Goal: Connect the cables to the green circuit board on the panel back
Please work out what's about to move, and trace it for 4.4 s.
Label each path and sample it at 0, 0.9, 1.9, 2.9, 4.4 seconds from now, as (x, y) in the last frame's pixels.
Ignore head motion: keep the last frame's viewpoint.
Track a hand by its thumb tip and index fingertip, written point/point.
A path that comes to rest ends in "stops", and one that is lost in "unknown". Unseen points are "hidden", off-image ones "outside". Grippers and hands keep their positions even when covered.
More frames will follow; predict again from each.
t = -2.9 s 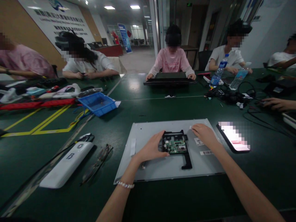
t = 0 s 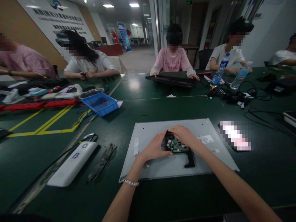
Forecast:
short translucent tape piece: (200, 139) (200, 139) (200, 139) (200, 140) (192, 145)
left hand: (170, 155)/(168, 130) (171, 156)/(168, 130) (186, 157)/(190, 141) (188, 159)/(190, 145) (186, 157)/(192, 147)
right hand: (173, 133)/(169, 133) (174, 133)/(169, 132) (205, 140)/(202, 139) (203, 143)/(200, 141) (194, 146)/(191, 146)

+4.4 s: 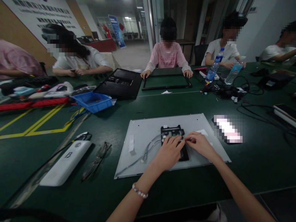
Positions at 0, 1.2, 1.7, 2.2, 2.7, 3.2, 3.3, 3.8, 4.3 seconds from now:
long white tape strip: (131, 143) (131, 143) (131, 143) (131, 143) (132, 141) (139, 139) (142, 141) (148, 150) (146, 148)
left hand: (180, 152)/(186, 142) (180, 152)/(186, 143) (180, 151)/(186, 141) (168, 143)/(176, 131) (133, 140)/(134, 130) (131, 135)/(132, 133) (134, 137)/(135, 135) (144, 143)/(146, 142) (144, 143)/(144, 139)
right hand: (188, 141)/(185, 141) (188, 142)/(186, 141) (189, 139)/(187, 140) (192, 136)/(190, 138) (191, 138)/(189, 140) (191, 138)/(188, 139) (191, 137)/(188, 138) (165, 155)/(158, 144) (151, 170)/(147, 160)

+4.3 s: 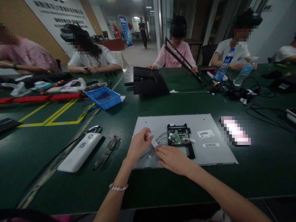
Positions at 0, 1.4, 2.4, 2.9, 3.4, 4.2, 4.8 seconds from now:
long white tape strip: (154, 142) (157, 146) (157, 147) (154, 143) (147, 136) stops
short translucent tape piece: (192, 140) (192, 140) (192, 140) (193, 140) (208, 136) (204, 135) (204, 135)
small white tape piece: (172, 125) (172, 125) (172, 125) (172, 125) (172, 125) (174, 123) (178, 120)
left hand: (152, 137)/(152, 134) (157, 147)/(156, 142) (161, 151)/(158, 144) (159, 155)/(163, 153) (148, 145)/(151, 144) (175, 132)/(173, 121) (174, 133)/(170, 123)
right hand: (159, 163)/(155, 154) (159, 183)/(158, 159) (185, 166)/(180, 154) (200, 144)/(194, 141) (215, 139)/(209, 136) (175, 128)/(175, 122) (181, 122)/(178, 123)

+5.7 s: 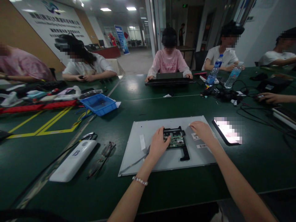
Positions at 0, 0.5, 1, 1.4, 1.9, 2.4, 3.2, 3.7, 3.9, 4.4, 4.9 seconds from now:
small white tape piece: (190, 125) (186, 125) (166, 128) stops
left hand: (169, 136)/(165, 127) (170, 136)/(165, 127) (169, 137)/(165, 127) (169, 137)/(165, 127) (169, 137)/(165, 127) (169, 137)/(165, 127) (169, 137)/(163, 126) (169, 137)/(164, 125) (169, 137)/(163, 124) (175, 139)/(175, 128) (183, 149)/(186, 141)
right hand: (192, 127)/(190, 127) (184, 125)/(182, 124) (170, 130)/(167, 130) (170, 130)/(167, 130) (170, 130)/(167, 130) (172, 126)/(169, 126) (170, 129)/(167, 128) (171, 129)/(168, 130) (171, 129)/(167, 129) (188, 128)/(183, 126) (201, 138)/(197, 135)

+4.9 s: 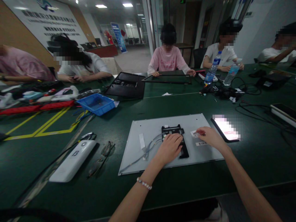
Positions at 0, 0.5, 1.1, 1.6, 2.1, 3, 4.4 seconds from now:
short translucent tape piece: (195, 133) (193, 133) (186, 137) (185, 139) (185, 138) (185, 139) (187, 141)
left hand: (182, 147)/(185, 139) (181, 146)/(185, 139) (180, 145)/(184, 137) (181, 146)/(185, 141) (181, 147)/(186, 140) (181, 146)/(185, 140) (138, 135)/(138, 134)
right hand: (200, 136)/(196, 133) (197, 133)/(193, 129) (190, 138)/(186, 136) (187, 139)/(184, 137) (188, 138)/(185, 138) (189, 140)/(186, 140) (192, 137)/(188, 135)

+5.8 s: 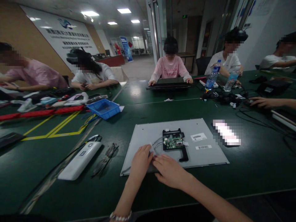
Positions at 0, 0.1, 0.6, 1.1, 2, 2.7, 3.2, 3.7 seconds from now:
long white tape strip: (152, 150) (152, 150) (154, 153) (155, 154) (154, 145) (146, 144) stops
short translucent tape piece: (186, 144) (186, 144) (186, 144) (186, 144) (187, 142) (197, 136) stops
small white tape piece: (167, 130) (167, 130) (167, 130) (167, 130) (167, 130) (167, 130) (168, 130) (169, 122)
left hand: (152, 152)/(152, 147) (152, 153)/(153, 146) (152, 154)/(154, 145) (154, 155)/(154, 146) (151, 158)/(157, 153) (162, 138)/(165, 133) (168, 130)/(169, 131) (169, 124)/(169, 124)
right hand: (156, 174)/(151, 163) (155, 184)/(151, 164) (152, 200)/(152, 167) (168, 180)/(161, 166) (190, 142)/(188, 140) (201, 135)/(197, 132) stops

